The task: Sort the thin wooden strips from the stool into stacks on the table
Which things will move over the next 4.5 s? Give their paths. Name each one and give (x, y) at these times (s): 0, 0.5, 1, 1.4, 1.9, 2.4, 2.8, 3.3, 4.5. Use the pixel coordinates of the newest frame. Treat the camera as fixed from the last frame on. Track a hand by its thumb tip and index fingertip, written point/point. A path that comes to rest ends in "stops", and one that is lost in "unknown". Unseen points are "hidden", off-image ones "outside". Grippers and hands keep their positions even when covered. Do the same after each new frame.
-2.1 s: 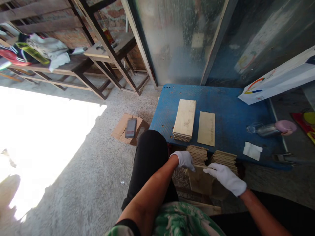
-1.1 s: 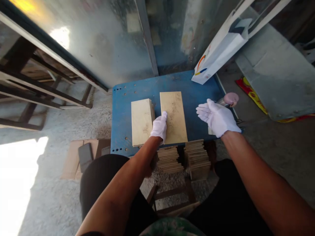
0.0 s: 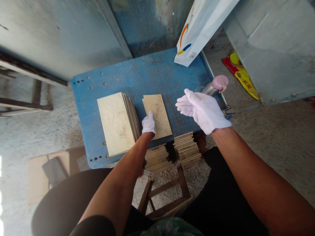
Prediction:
left hand: (150, 113)/(154, 117) (147, 113)/(151, 119) (158, 115)/(142, 115) (170, 116)/(144, 113) (169, 116)/(145, 113) (170, 117)/(146, 114) (171, 120)/(151, 114) (167, 178)/(158, 160) (167, 180)/(165, 167)
right hand: (182, 85)/(180, 100) (176, 88)/(176, 102) (176, 88)/(175, 102) (180, 88)/(180, 99) (181, 90)/(180, 97) (180, 89)/(181, 98) (185, 88)/(187, 100) (184, 95)/(188, 106) (171, 108)/(177, 115)

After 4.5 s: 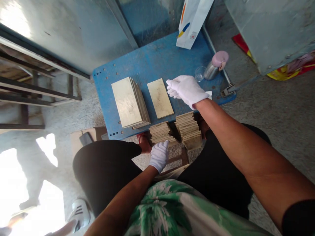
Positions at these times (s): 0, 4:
left hand: (168, 151)/(167, 142) (143, 96)/(148, 97)
right hand: (162, 80)/(167, 85) (144, 110)/(158, 90)

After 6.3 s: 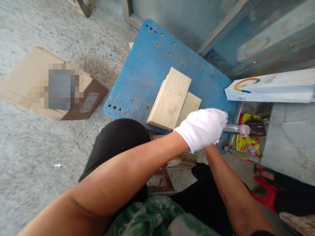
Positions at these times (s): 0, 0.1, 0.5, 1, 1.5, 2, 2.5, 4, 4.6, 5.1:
thin wooden board: hidden hidden hidden hidden (184, 179) (179, 177) (186, 166) (194, 112) (189, 112) (188, 112)
left hand: (223, 119)/(219, 122) (221, 112)/(217, 114) (207, 110)/(204, 108) (210, 121)/(205, 120) (210, 123)/(204, 124) (205, 133)/(200, 131) (199, 175)/(193, 157) (210, 150)/(206, 140) (196, 146)/(195, 144) (197, 148)/(196, 143)

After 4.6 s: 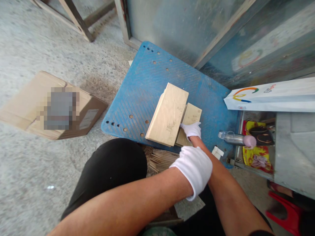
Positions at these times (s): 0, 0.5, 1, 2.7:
left hand: (199, 166)/(197, 163) (200, 168)/(198, 161) (196, 172)/(193, 163) unknown
right hand: (178, 124)/(200, 122) (187, 117)/(208, 118) (180, 113)/(202, 111) (182, 176)/(184, 166)

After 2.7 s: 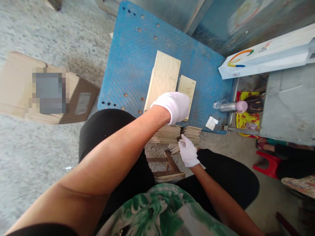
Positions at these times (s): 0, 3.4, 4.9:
thin wooden board: hidden (174, 151) (193, 127)
right hand: (180, 143)/(182, 136) (172, 151)/(170, 147) (179, 138)/(204, 123)

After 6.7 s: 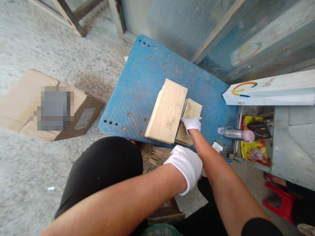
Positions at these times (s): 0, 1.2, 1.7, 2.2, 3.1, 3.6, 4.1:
thin wooden board: hidden hidden (180, 183) (185, 191) (231, 186) (220, 173) (204, 127)
right hand: (179, 118)/(201, 118) (180, 173)/(183, 165) (175, 175)/(181, 164) (170, 177)/(170, 175) (206, 163)/(218, 148) (181, 161)/(214, 145) (188, 122)/(213, 118)

